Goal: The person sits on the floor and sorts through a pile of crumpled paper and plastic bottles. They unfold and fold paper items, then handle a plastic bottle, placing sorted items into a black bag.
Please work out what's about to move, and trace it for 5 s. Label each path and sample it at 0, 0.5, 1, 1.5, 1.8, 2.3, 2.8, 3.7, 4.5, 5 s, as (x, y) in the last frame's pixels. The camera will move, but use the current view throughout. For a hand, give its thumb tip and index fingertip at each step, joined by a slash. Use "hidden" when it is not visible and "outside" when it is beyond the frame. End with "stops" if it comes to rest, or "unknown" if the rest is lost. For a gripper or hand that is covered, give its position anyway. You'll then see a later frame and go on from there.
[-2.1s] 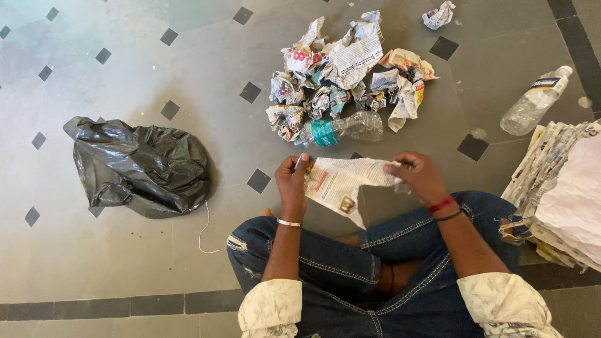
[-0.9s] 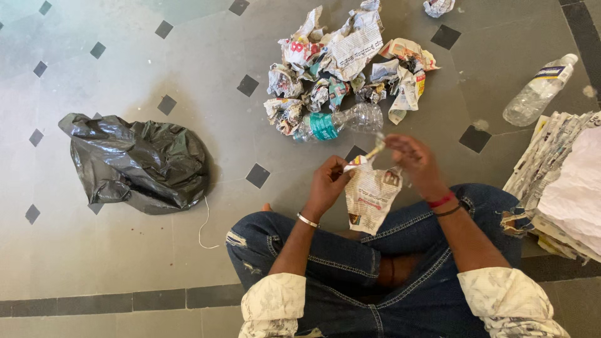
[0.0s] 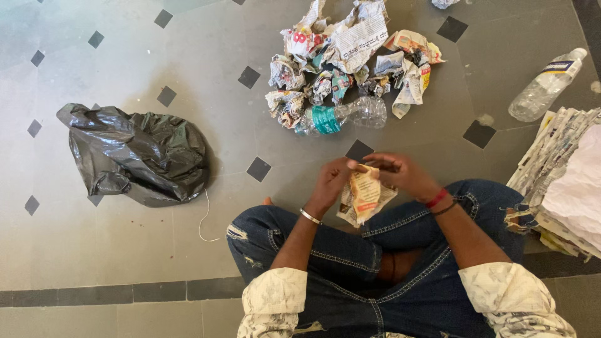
torn newspaper scrap with orange print: (364, 194) (370, 180) (373, 166) (376, 171) (368, 186) (364, 186) (365, 187) (363, 182) (357, 176) (455, 158)
left hand: (357, 168)/(364, 168) (348, 175)/(360, 150) (346, 172)/(349, 138) (360, 171)/(342, 137) (352, 164)/(355, 162) (352, 163)/(353, 154) (361, 182)/(358, 151) (357, 168)/(357, 165) (346, 158)/(337, 147) (325, 149)/(325, 141)
right hand: (374, 173)/(365, 159) (380, 163)/(384, 157) (412, 136)/(401, 134) (380, 161)/(384, 138) (376, 170)/(369, 153) (370, 173)/(361, 162) (373, 167)/(370, 161) (367, 176)/(366, 156) (373, 176)/(365, 169) (474, 167)/(470, 148)

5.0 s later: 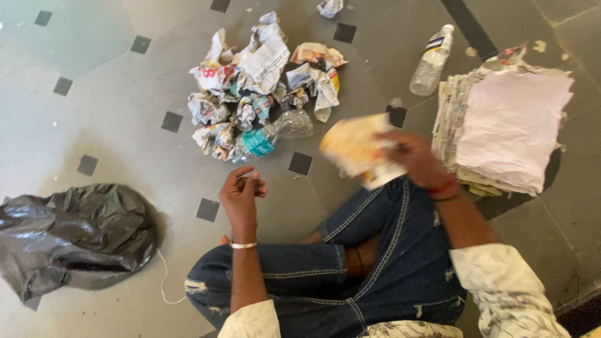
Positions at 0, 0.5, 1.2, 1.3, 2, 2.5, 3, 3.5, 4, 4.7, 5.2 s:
torn newspaper scrap with orange print: (362, 148) (546, 117) (512, 131) (512, 131) (512, 131) hidden hidden hidden hidden hidden hidden
crumpled white newspaper sheet: (320, 89) (320, 89) (320, 89) (320, 89) (296, 147) (299, 174) (287, 159) (295, 160) (304, 157) (282, 168) (286, 167)
left hand: (255, 175)/(253, 168) (293, 178)/(288, 170) (305, 194)/(299, 182) (306, 194)/(300, 183) (289, 177)/(282, 169) (287, 179)/(273, 166) (226, 185)/(228, 182) (246, 182)/(246, 180) (233, 180)/(236, 175) (273, 183)/(272, 169) (268, 185)/(268, 174)
right hand: (383, 151)/(375, 136) (543, 137)/(561, 122) (331, 135)/(329, 103) (327, 135)/(327, 100) (335, 144)/(329, 130) (304, 171)/(305, 142) (324, 144)/(327, 125) (328, 140)/(325, 136) (344, 124)/(341, 127) (290, 221)/(285, 204) (306, 168)/(306, 137)

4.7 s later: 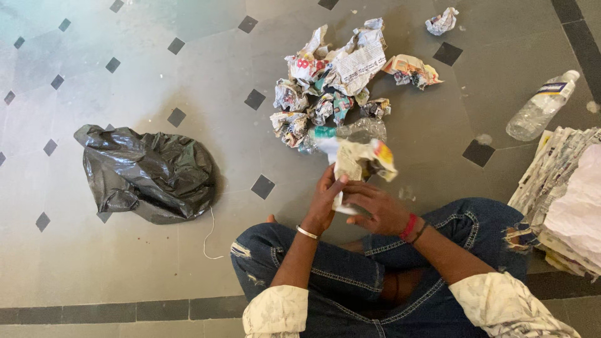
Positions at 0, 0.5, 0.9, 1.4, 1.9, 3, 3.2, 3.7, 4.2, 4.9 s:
crumpled white newspaper sheet: (355, 166) (357, 167) (365, 184) (362, 192) (373, 191) (361, 213) (348, 223) (346, 235) (361, 209) (362, 203)
left hand: (343, 178)/(345, 165) (337, 179)/(340, 168) (283, 175)/(282, 162) (349, 189)/(339, 159) (326, 179)/(328, 171) (346, 198)/(346, 194) (341, 214)/(342, 205) (358, 230)/(345, 216) (364, 214)/(358, 206) (357, 200)/(357, 202)
right hand: (349, 221)/(348, 203) (379, 175)/(390, 144) (430, 168)/(428, 170) (410, 188)/(410, 182) (439, 155)/(435, 158) (381, 200)/(379, 169) (369, 219)/(356, 198) (363, 234)/(356, 217) (375, 208)/(372, 204) (367, 203)/(366, 204)

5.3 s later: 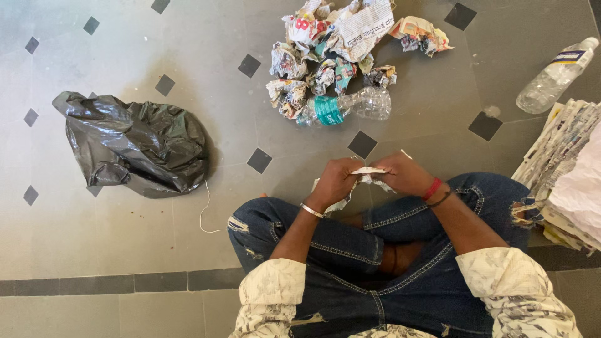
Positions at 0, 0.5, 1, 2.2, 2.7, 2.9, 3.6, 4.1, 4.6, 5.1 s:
crumpled white newspaper sheet: (364, 176) (360, 175) (352, 181) (354, 168) (356, 165) (367, 171) (366, 150) (367, 145) (373, 130) (359, 127)
left hand: (362, 171)/(362, 173) (358, 169)/(362, 168) (358, 158)/(359, 164) (338, 155)/(333, 132) (344, 153)/(336, 140) (351, 158)/(346, 151) (346, 154)/(347, 148) (344, 149)/(344, 147) (354, 156)/(352, 149) (341, 152)/(340, 146)
right hand: (371, 176)/(368, 175) (372, 173)/(367, 171) (372, 160)/(368, 164) (371, 156)/(374, 145) (379, 150)/(379, 135) (396, 138)/(395, 136) (404, 141)/(403, 139) (381, 152)/(379, 150) (394, 142)/(393, 142) (398, 138)/(386, 132)

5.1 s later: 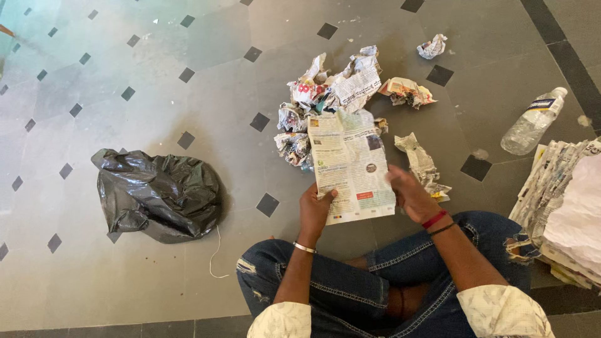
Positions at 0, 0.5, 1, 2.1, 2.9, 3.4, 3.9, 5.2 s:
crumpled white newspaper sheet: (350, 167) (355, 163) (357, 160) (353, 197) (356, 200) (348, 196) (349, 197) outside
left hand: (335, 191)/(334, 184) (339, 189)/(339, 183) (328, 184)/(329, 187) (327, 182)/(337, 188) (329, 183)/(332, 188) (306, 177)/(309, 170) (320, 183)/(322, 180) (342, 178)/(342, 174)
right hand: (386, 176)/(375, 171) (373, 190)/(372, 185) (374, 188)/(372, 182) (379, 179)/(383, 189) (382, 176)/(382, 190) (370, 192)/(373, 196) (381, 175)/(378, 169) outside

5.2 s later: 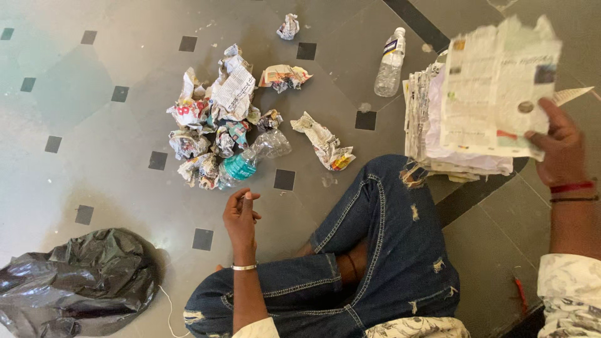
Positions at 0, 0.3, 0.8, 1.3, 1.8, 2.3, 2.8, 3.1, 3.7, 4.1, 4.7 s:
crumpled white newspaper sheet: (496, 89) (447, 126) stops
torn newspaper piece with yellow and red corner: (322, 142) (322, 142) (313, 140) (277, 183) (269, 185) (278, 196) (268, 188) (279, 171) (267, 175) (275, 163) (273, 185)
left hand: (249, 194)/(250, 190) (252, 194)/(251, 191) (269, 202)/(263, 197) (278, 205)/(264, 189) (262, 201)/(263, 202) (267, 201)/(269, 203) (235, 204)/(242, 208) (229, 204)/(237, 206) (270, 206)/(267, 197) (270, 206)/(262, 195) (251, 208)/(239, 195)
right hand: (529, 133)/(539, 104) (492, 131)/(523, 115) (311, 166)/(313, 127) (286, 195)/(275, 171) (290, 185)/(286, 184) (288, 187)/(275, 175) (290, 188)/(283, 179) (298, 169)/(293, 162) (300, 166)/(290, 167) (285, 193)/(279, 180) (295, 173)/(291, 173)

